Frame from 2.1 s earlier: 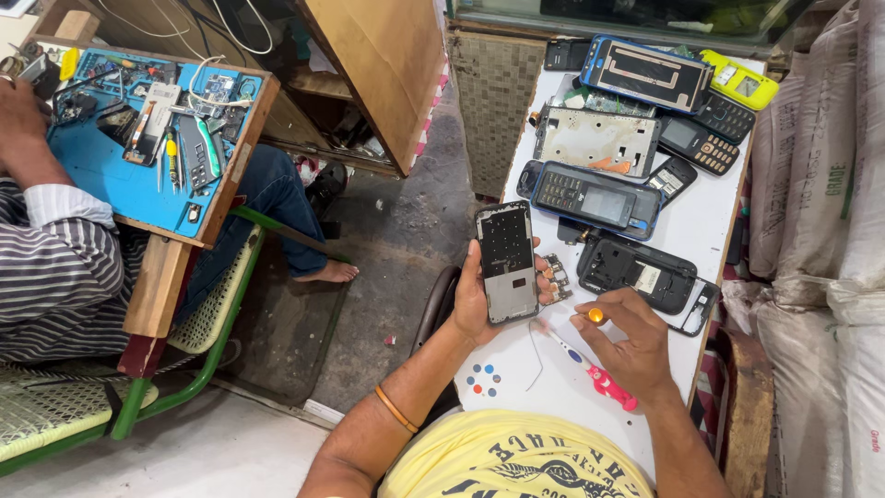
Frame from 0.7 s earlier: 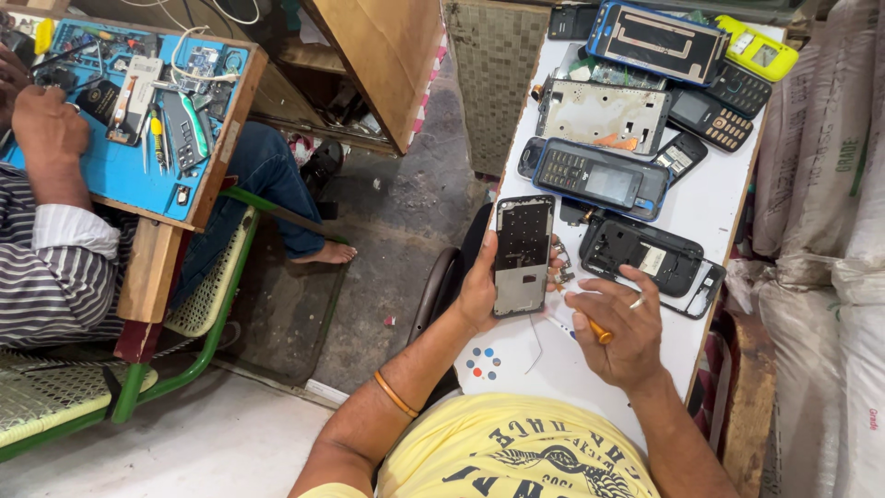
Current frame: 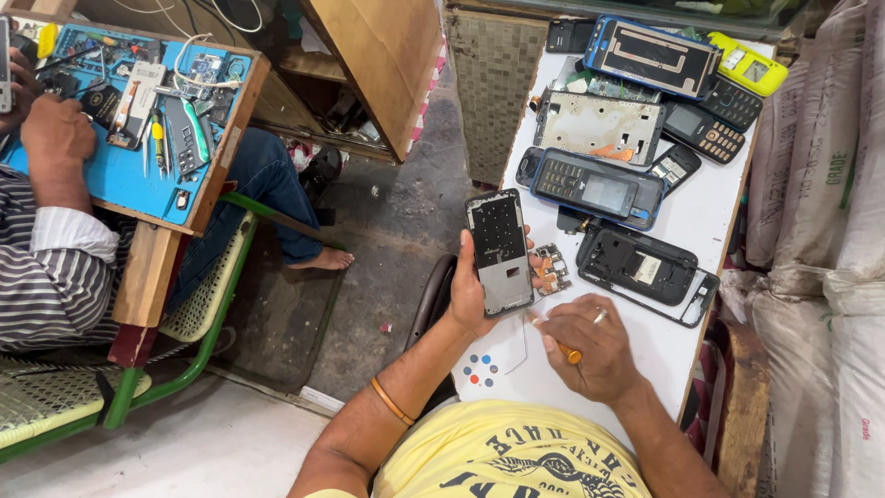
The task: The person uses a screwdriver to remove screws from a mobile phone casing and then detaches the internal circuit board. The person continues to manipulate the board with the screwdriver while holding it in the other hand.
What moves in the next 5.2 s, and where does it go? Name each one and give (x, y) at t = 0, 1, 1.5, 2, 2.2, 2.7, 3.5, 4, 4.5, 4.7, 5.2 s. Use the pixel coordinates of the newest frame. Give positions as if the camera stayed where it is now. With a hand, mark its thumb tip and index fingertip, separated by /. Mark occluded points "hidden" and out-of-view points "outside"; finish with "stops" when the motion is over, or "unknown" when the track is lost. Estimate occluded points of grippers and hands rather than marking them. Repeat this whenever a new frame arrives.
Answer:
black and silver smartphone frame: (501, 253) (507, 255) (533, 279) (528, 280) (533, 282) (531, 282) (499, 257) (501, 256) (514, 263) (517, 268) (528, 282)
orange precision screwdriver: (556, 339) (571, 328) (593, 287) (575, 283) (556, 286) (556, 285) (517, 350) (557, 339) (580, 283) (587, 283) (587, 284)
left hand: (460, 232)/(525, 228) (465, 231)/(535, 235) (502, 253)/(560, 265) (498, 257)/(554, 268) (506, 260)/(547, 271) (501, 261)/(547, 273) (453, 242)/(526, 235) (457, 238)/(526, 232) (475, 235)/(547, 262) (478, 240)/(541, 250) (495, 251)/(553, 263)
right hand: (544, 335)/(540, 330) (558, 316)/(557, 306) (584, 292)/(590, 269) (565, 291)/(571, 268) (546, 295)/(552, 272) (547, 296)/(552, 274) (513, 363)/(505, 340) (552, 341)/(544, 329) (573, 290)/(575, 266) (581, 297)/(583, 273) (581, 298)/(583, 272)

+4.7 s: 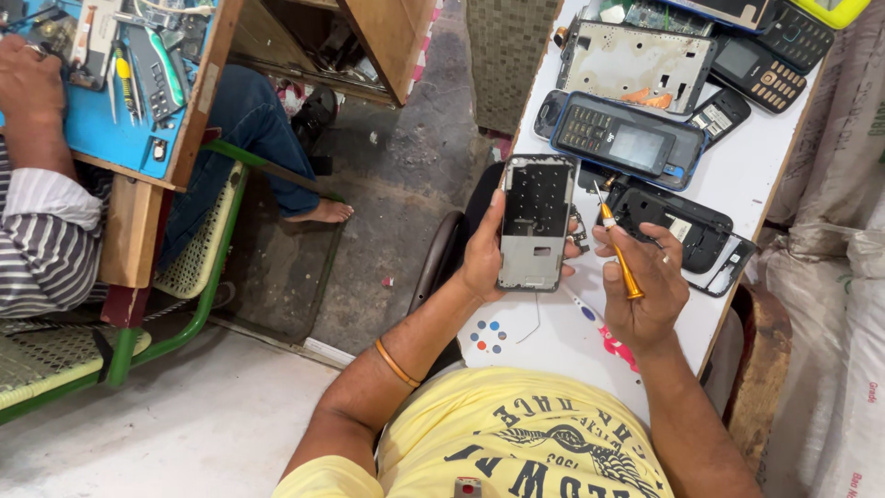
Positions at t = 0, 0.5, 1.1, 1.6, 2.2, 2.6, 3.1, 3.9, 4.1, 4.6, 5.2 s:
black and silver smartphone frame: (535, 224) (547, 239) (550, 242) (547, 240) (545, 238) (549, 244) stops
orange precision screwdriver: (617, 243) (617, 245) (613, 245) (625, 245) (631, 266) (617, 251) (602, 247) (593, 248) (593, 246) (615, 247) (605, 250)
left hand: (492, 192)/(562, 204) (511, 205)/(576, 218) (514, 208)/(579, 226) (512, 207)/(576, 219) (510, 208)/(574, 219) (518, 211)/(578, 224) (523, 215)/(581, 235) (522, 220)/(578, 242) (521, 221)/(576, 239) (521, 219)/(579, 233) (514, 214)/(575, 226)
right hand: (608, 260)/(613, 232) (608, 261)/(613, 232) (604, 259)/(610, 231) (617, 254)/(620, 227) (630, 259)/(623, 250) (610, 262)/(617, 237) (596, 258)/(600, 235) (585, 261)/(589, 235) (586, 259)/(590, 236) (611, 253)/(614, 235) (597, 264)/(602, 242)

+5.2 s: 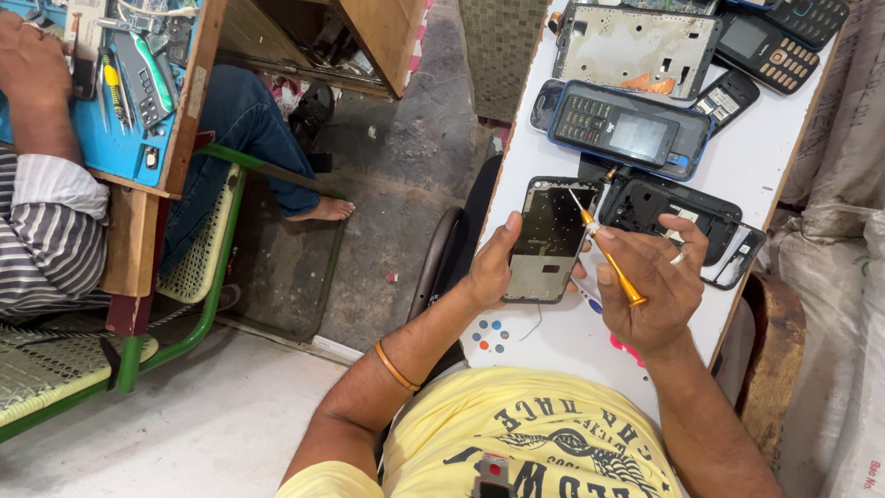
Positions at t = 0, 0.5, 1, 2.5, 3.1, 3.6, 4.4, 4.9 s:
black and silver smartphone frame: (549, 241) (549, 239) (549, 240) (535, 229) (536, 230) (529, 224) (531, 226) (554, 243)
orange precision screwdriver: (604, 248) (619, 243) (625, 242) (588, 333) (546, 329) (546, 325) (536, 331) (578, 280)
left hand: (511, 211)/(575, 221) (509, 211)/(575, 216) (510, 212)/(576, 218) (488, 206)/(566, 214) (493, 204)/(564, 211) (484, 192)/(557, 199) (487, 194)/(558, 201) (518, 209)/(569, 227)
right hand: (596, 262)/(601, 239) (610, 254)/(617, 232) (619, 253)/(622, 232) (582, 328)/(576, 319) (538, 328)/(532, 324) (544, 329)/(533, 317) (532, 337)/(521, 318) (575, 289)/(572, 271)

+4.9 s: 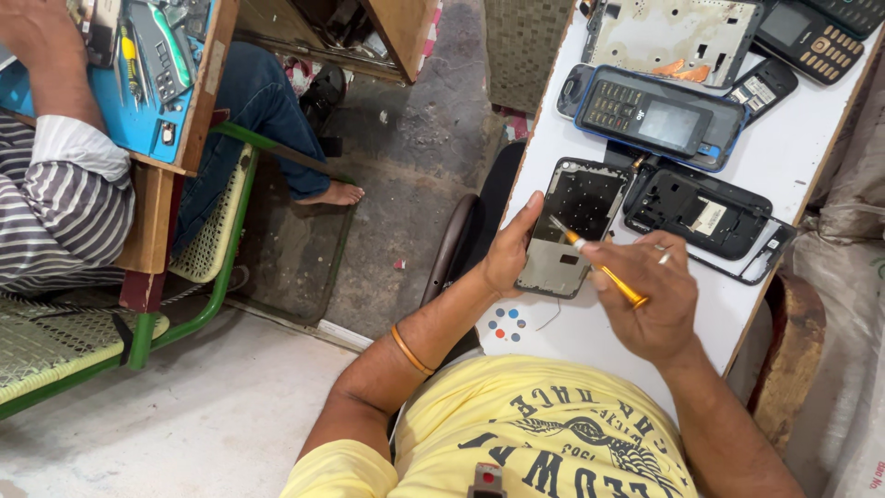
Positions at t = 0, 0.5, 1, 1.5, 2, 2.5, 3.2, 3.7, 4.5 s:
black and silver smartphone frame: (570, 228) (571, 234) (568, 233) (570, 232) (574, 237) (570, 232) (546, 208) (543, 204) (557, 218)
orange precision screwdriver: (597, 263) (610, 235) (624, 229) (625, 229) (600, 244) (582, 262) (562, 321) (613, 308) (628, 220)
left hand: (535, 193)/(586, 213) (537, 200)/(595, 219) (536, 199)/(597, 214) (536, 198)/(597, 213) (544, 207)/(590, 222) (535, 204)/(582, 213) (498, 186)/(580, 196) (496, 184)/(581, 201) (516, 190)/(585, 197)
right hand: (594, 272)/(592, 253) (604, 247)/(607, 225) (619, 244)/(624, 220) (619, 247)/(625, 223) (593, 256)/(597, 233) (576, 272)/(576, 250) (559, 326)/(549, 308) (606, 310)/(601, 296) (619, 223)/(621, 202)

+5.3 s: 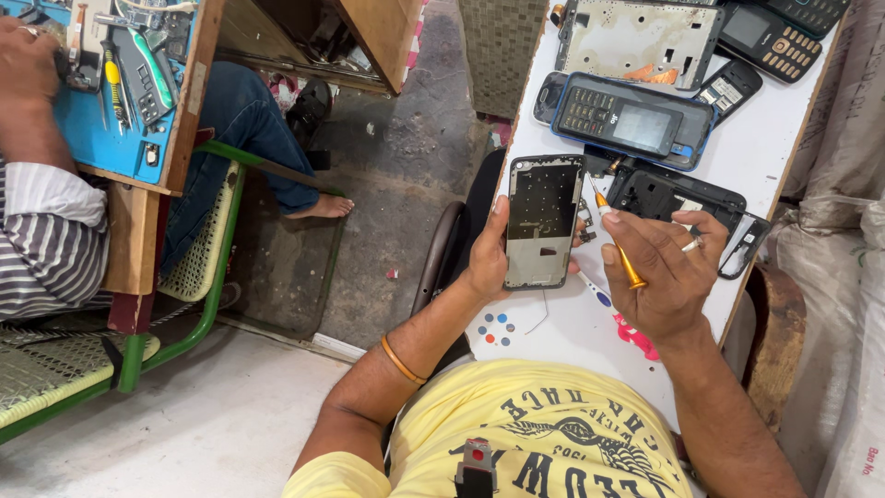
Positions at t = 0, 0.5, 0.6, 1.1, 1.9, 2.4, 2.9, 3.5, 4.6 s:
orange precision screwdriver: (615, 234) (616, 231) (615, 230) (614, 234) (620, 229) (611, 231) (637, 225) (638, 250) (634, 230)
right hand: (607, 241)/(608, 219) (605, 239)/(608, 216) (606, 238)/(610, 216) (605, 241)/(607, 219) (611, 235)/(612, 214) (604, 239)/(604, 219) (630, 230)/(632, 211) (633, 245)/(628, 237) (627, 236)/(631, 216)

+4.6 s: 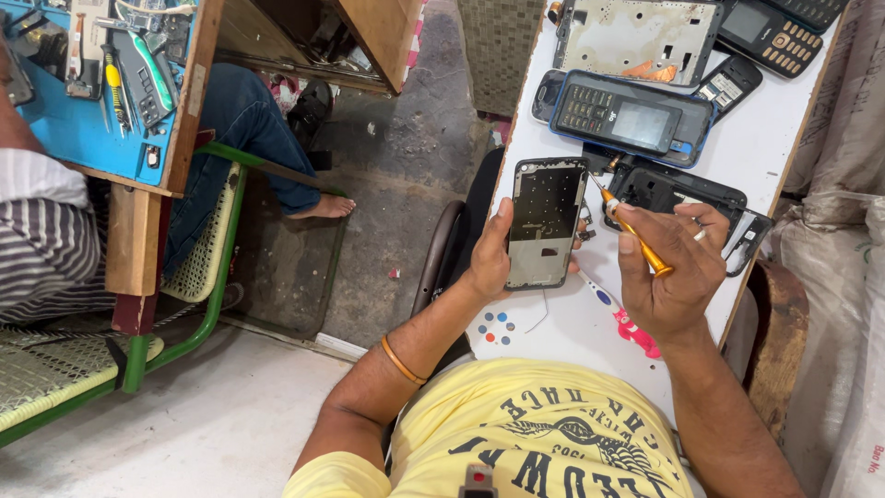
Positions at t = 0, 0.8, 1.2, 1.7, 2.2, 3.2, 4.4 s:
orange precision screwdriver: (628, 227) (611, 226) (621, 224) (623, 223) (608, 228) (622, 234) (611, 234)
left hand: (502, 198)/(568, 201) (507, 204)/(571, 209) (504, 204)/(571, 210) (504, 204)/(571, 208) (506, 207)/(571, 210) (510, 207)/(571, 211) (514, 217)/(569, 215)
right hand: (621, 233)/(625, 212) (603, 231)/(602, 215) (615, 227)/(615, 209) (618, 228)/(617, 212) (602, 233)/(602, 217) (618, 240)/(617, 222) (609, 240)/(608, 221)

